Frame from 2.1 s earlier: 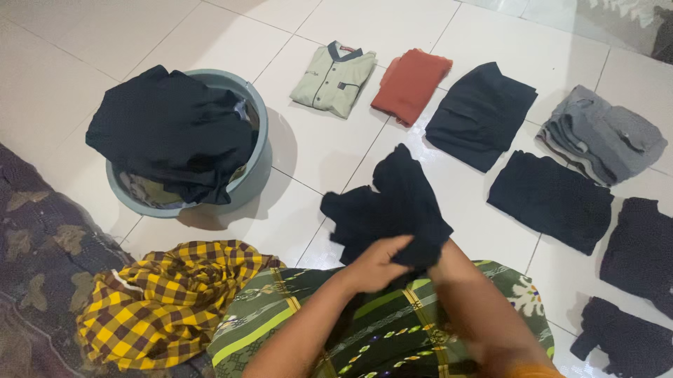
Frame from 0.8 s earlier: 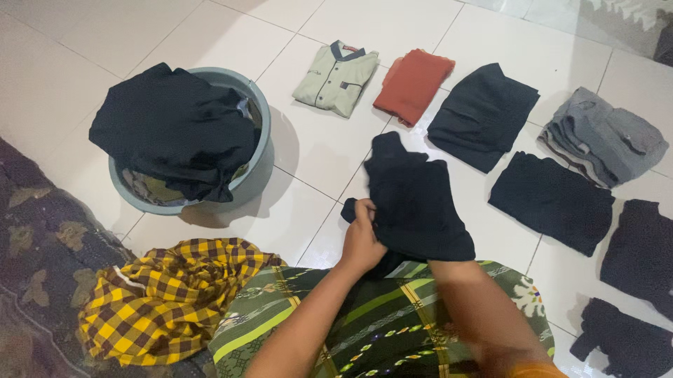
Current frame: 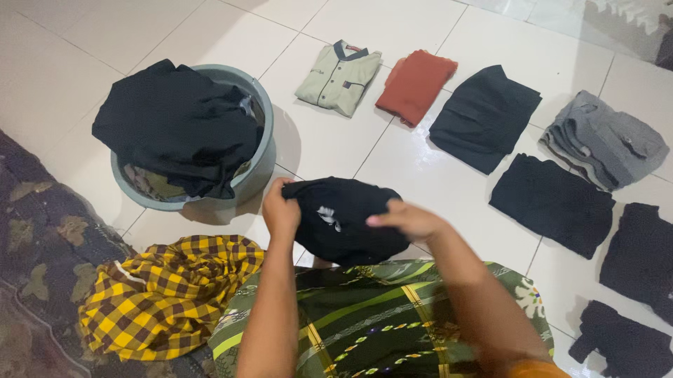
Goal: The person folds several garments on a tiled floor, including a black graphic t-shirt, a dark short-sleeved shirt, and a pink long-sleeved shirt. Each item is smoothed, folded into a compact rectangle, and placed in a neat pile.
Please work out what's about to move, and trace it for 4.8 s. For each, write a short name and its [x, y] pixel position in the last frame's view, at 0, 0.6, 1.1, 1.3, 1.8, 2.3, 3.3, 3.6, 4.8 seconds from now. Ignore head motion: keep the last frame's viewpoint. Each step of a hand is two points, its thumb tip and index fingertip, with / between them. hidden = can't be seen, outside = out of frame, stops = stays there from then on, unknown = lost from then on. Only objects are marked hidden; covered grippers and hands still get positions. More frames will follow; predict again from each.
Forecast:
black graphic t-shirt: [345, 220] [368, 197] [373, 194] [371, 194] [339, 191] [372, 201] [377, 201] [372, 203] [369, 202]
left hand: [289, 197]/[290, 181] [291, 187]/[265, 167] [353, 219]/[352, 208] [333, 189]/[344, 190] [297, 192]/[314, 180] [344, 195]/[332, 176] [327, 186]/[337, 181] [342, 192]/[344, 171] [346, 211]/[323, 177]
right hand: [376, 219]/[378, 216] [464, 156]/[469, 129] [419, 170]/[433, 137] [443, 156]/[452, 140] [369, 209]/[365, 197] [407, 161]/[390, 158] [412, 160]/[417, 148] [373, 198]/[373, 191] [364, 216]/[359, 217]

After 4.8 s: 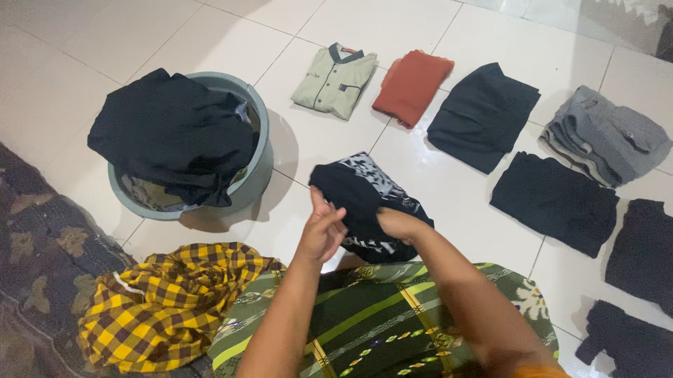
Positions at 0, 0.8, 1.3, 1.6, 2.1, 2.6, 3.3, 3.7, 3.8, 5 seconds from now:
black graphic t-shirt: [366, 206] [364, 207] [364, 209] [370, 199] [379, 191] [377, 191] [373, 218] [373, 218] [372, 218] [391, 208]
left hand: [342, 217]/[318, 182] [347, 213]/[312, 180] [350, 215]/[311, 184] [337, 210]/[302, 175] [345, 206]/[304, 183] [333, 204]/[302, 182] [349, 208]/[335, 187] [345, 209]/[334, 183] [346, 208]/[326, 178] [338, 222]/[347, 199]
right hand: [361, 220]/[356, 221] [380, 210]/[381, 202] [382, 215]/[381, 187] [420, 170]/[426, 135] [453, 152]/[465, 130] [464, 149]/[478, 131] [375, 204]/[377, 188] [373, 203]/[373, 191] [376, 204]/[374, 191] [458, 181]/[458, 172]

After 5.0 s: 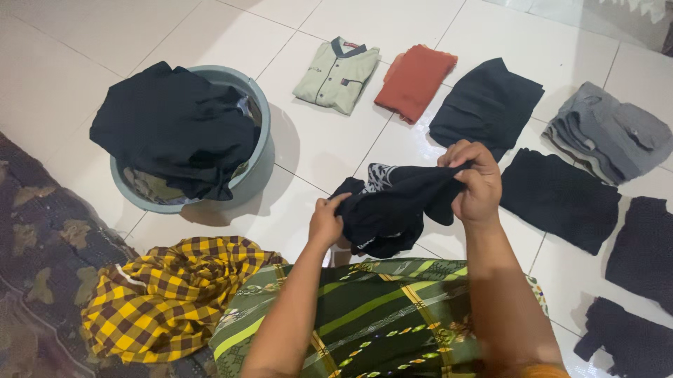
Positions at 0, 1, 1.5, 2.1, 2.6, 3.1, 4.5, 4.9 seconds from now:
black graphic t-shirt: [391, 205] [384, 194] [395, 195] [395, 154] [419, 154] [406, 162] [382, 175] [382, 182]
left hand: [338, 218]/[348, 195] [285, 187]/[278, 183] [301, 187]/[298, 174] [264, 150]/[237, 119] [334, 81]/[330, 61] [275, 121]/[287, 104] [312, 245]/[316, 236] [330, 262]/[324, 254]
right hand: [459, 178]/[459, 168] [475, 143]/[479, 135] [510, 137]/[497, 133] [539, 136]/[523, 132] [586, 142]/[598, 126] [337, 260]/[330, 241] [492, 232]/[486, 222] [503, 230]/[495, 223]

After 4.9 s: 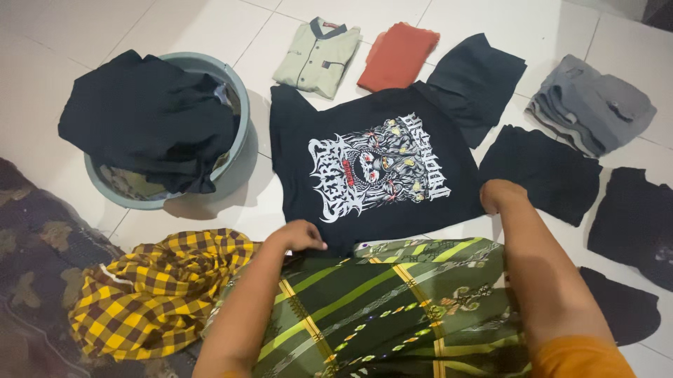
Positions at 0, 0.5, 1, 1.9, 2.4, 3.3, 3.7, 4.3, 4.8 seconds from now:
left hand: [324, 251]/[318, 242] [288, 202]/[281, 207] [291, 203]/[282, 184] [318, 184]/[295, 162] [317, 262]/[325, 238] [307, 245]/[312, 236] [295, 209]/[279, 195] [282, 232]/[286, 224] [294, 230]/[289, 224]
right hand: [495, 212]/[487, 205] [483, 221]/[481, 208] [484, 220]/[479, 203] [475, 222]/[469, 192] [480, 220]/[475, 205] [473, 196]/[470, 197] [462, 176]/[476, 152] [476, 188]/[461, 176] [445, 180]/[439, 163]

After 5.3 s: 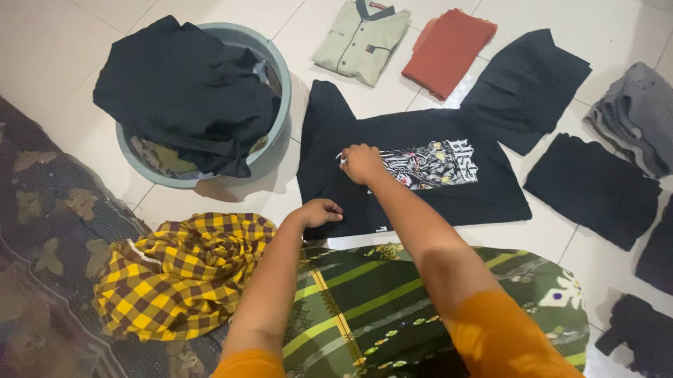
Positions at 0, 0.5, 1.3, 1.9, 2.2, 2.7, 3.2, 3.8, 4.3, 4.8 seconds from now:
black graphic t-shirt: [405, 173] [406, 174] [405, 173] [403, 172] [404, 172] [405, 171] [406, 168] [396, 173] [389, 188] [394, 191]
left hand: [341, 218]/[340, 213] [343, 220]/[341, 214] [324, 189]/[337, 200] [326, 203]/[323, 198] [325, 205]/[319, 195] [322, 209]/[310, 189] [322, 207]/[312, 197] [309, 228]/[295, 206] [299, 245]/[290, 244] [332, 169]/[325, 150]
right hand: [342, 165]/[345, 160] [328, 163]/[326, 162] [358, 173]/[355, 165] [372, 224]/[360, 211] [373, 223]/[363, 193] [365, 192]/[363, 185] [361, 199]/[363, 187] [480, 210]/[481, 198] [474, 228]/[479, 225] [456, 141]/[460, 132]

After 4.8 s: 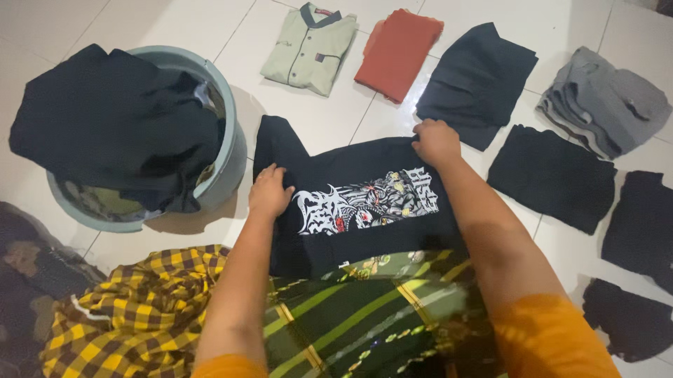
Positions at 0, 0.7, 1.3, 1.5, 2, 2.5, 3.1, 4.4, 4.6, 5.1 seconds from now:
black graphic t-shirt: [360, 205] [371, 194] [372, 195] [369, 188] [373, 208] [371, 214] stops
left hand: [292, 189]/[283, 169] [287, 153]/[277, 149] [274, 142]/[256, 130] [264, 130]/[254, 118] [261, 220]/[268, 201] [270, 251]/[279, 232] [278, 248]/[281, 238] [271, 230]/[259, 211] [270, 227]/[264, 218] [284, 227]/[275, 199]
right hand: [416, 146]/[419, 136] [453, 108]/[449, 113] [450, 117]/[455, 106] [457, 110]/[460, 95] [474, 158]/[463, 149] [469, 182]/[458, 184] [326, 236]/[306, 222] [315, 226]/[300, 199] [312, 225]/[300, 197] [326, 203]/[327, 177]

